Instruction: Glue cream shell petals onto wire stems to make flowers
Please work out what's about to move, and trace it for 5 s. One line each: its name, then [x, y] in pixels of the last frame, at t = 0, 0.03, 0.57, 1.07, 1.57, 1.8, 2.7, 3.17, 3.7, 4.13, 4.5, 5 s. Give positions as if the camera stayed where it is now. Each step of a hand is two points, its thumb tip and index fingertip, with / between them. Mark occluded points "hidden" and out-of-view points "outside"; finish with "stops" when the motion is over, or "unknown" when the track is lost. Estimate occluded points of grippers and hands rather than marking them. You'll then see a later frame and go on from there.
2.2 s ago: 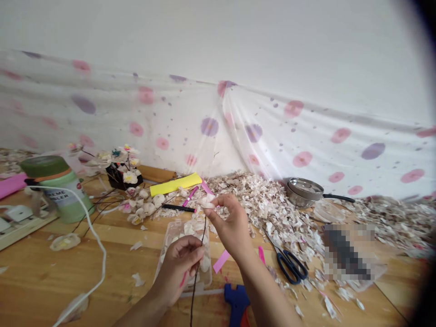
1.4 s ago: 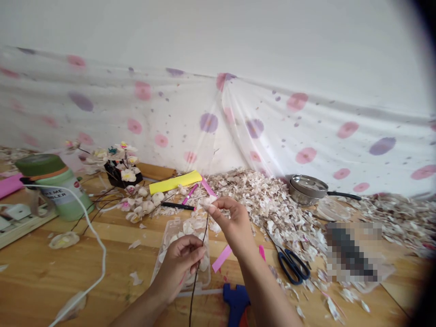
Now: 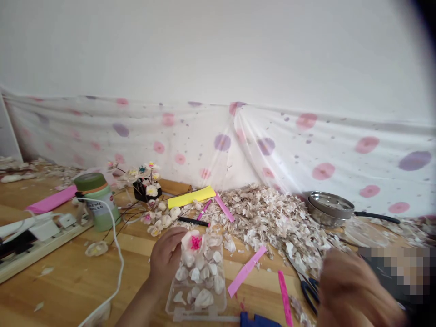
cream flower with pink center on wire stem: [193, 245] [191, 243] [181, 239] [172, 236] [164, 233] [163, 234] [167, 229] [189, 212] [194, 215] [180, 211] [186, 216] [189, 218]
cream shell petal: hidden hidden hidden hidden hidden hidden [201, 245] [201, 243] [197, 245] [189, 240] [188, 259] [189, 258]

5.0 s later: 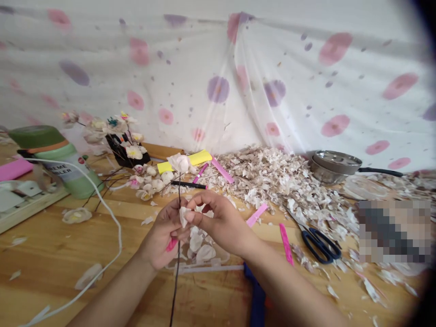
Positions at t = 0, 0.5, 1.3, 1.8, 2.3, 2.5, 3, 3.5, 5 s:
cream flower with pink center on wire stem: [180, 173] [140, 158] [96, 157] [138, 157] [140, 158] [142, 158] [145, 160] [153, 162] [192, 183]
left hand: [190, 214]/[186, 209] [154, 189]/[158, 198] [132, 189]/[136, 200] [146, 186]/[152, 199] [149, 186]/[155, 198] [151, 186]/[157, 197] [154, 186]/[158, 198] [159, 187]/[164, 197] [197, 211]/[196, 215]
right hand: [181, 211]/[189, 217] [211, 208]/[211, 212] [208, 201]/[210, 214] [178, 214]/[181, 209] [185, 215]/[188, 211] [187, 213]/[191, 209] [192, 220]/[195, 213] [194, 207]/[199, 207] [205, 220]/[190, 208]

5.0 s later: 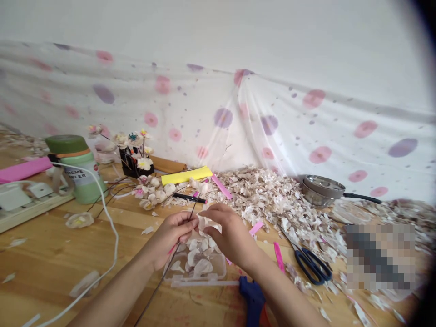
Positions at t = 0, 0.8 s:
right hand: [207, 229]/[196, 217] [207, 214]/[207, 222]

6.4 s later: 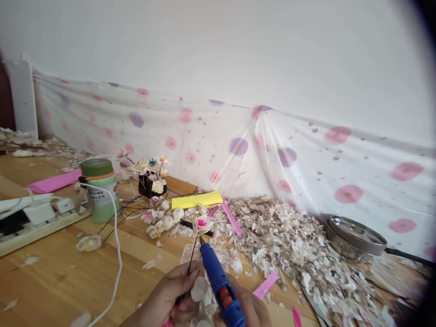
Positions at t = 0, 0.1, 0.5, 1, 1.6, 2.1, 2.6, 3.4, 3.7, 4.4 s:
cream flower with pink center on wire stem: [200, 228] [200, 228] [204, 230] [206, 228] [191, 222] [185, 217] [205, 234] [212, 241] [214, 242] [218, 245]
blue hot glue gun: hidden hidden hidden [219, 285] [227, 275] [243, 316] outside hidden hidden hidden
round cream shell petal: [198, 290] [199, 289] [200, 291] [196, 288] [191, 281] [199, 261] [215, 287] [225, 249] [227, 247] [222, 252]
left hand: [198, 272]/[196, 288] [198, 272]/[196, 287] [199, 274]/[197, 290] [196, 272]/[194, 287] [190, 266]/[185, 277] [193, 259]/[191, 264] [210, 284]/[207, 290] [207, 270]/[209, 292] unknown

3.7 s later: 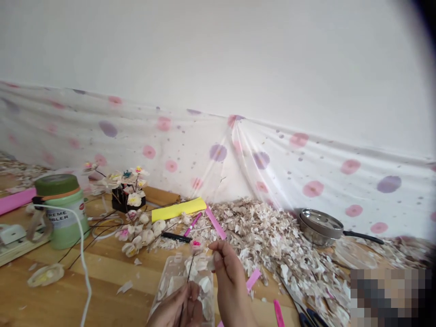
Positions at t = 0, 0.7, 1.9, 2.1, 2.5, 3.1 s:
cream flower with pink center on wire stem: [194, 249] [198, 251] [201, 258] [202, 254] [203, 254] [189, 243]
right hand: [215, 254]/[208, 251] [203, 263]/[199, 257] [208, 259]/[202, 252] [210, 262]/[201, 251] [213, 260]/[207, 242] [207, 262]/[207, 251]

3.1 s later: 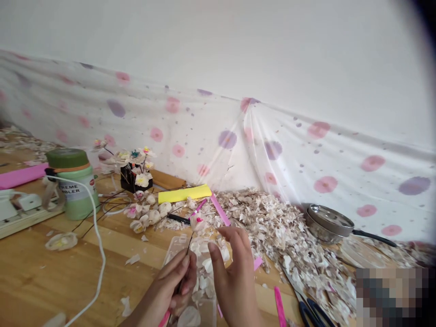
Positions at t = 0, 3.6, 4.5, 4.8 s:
cream flower with pink center on wire stem: [196, 225] [203, 240] [180, 217] [171, 213]
left hand: [192, 254]/[195, 272] [184, 282]/[192, 288] [173, 254]/[172, 261] [168, 247]/[168, 252]
right hand: [214, 245]/[215, 234] [181, 275]/[192, 266] [191, 259]/[191, 267] [201, 251]/[204, 264]

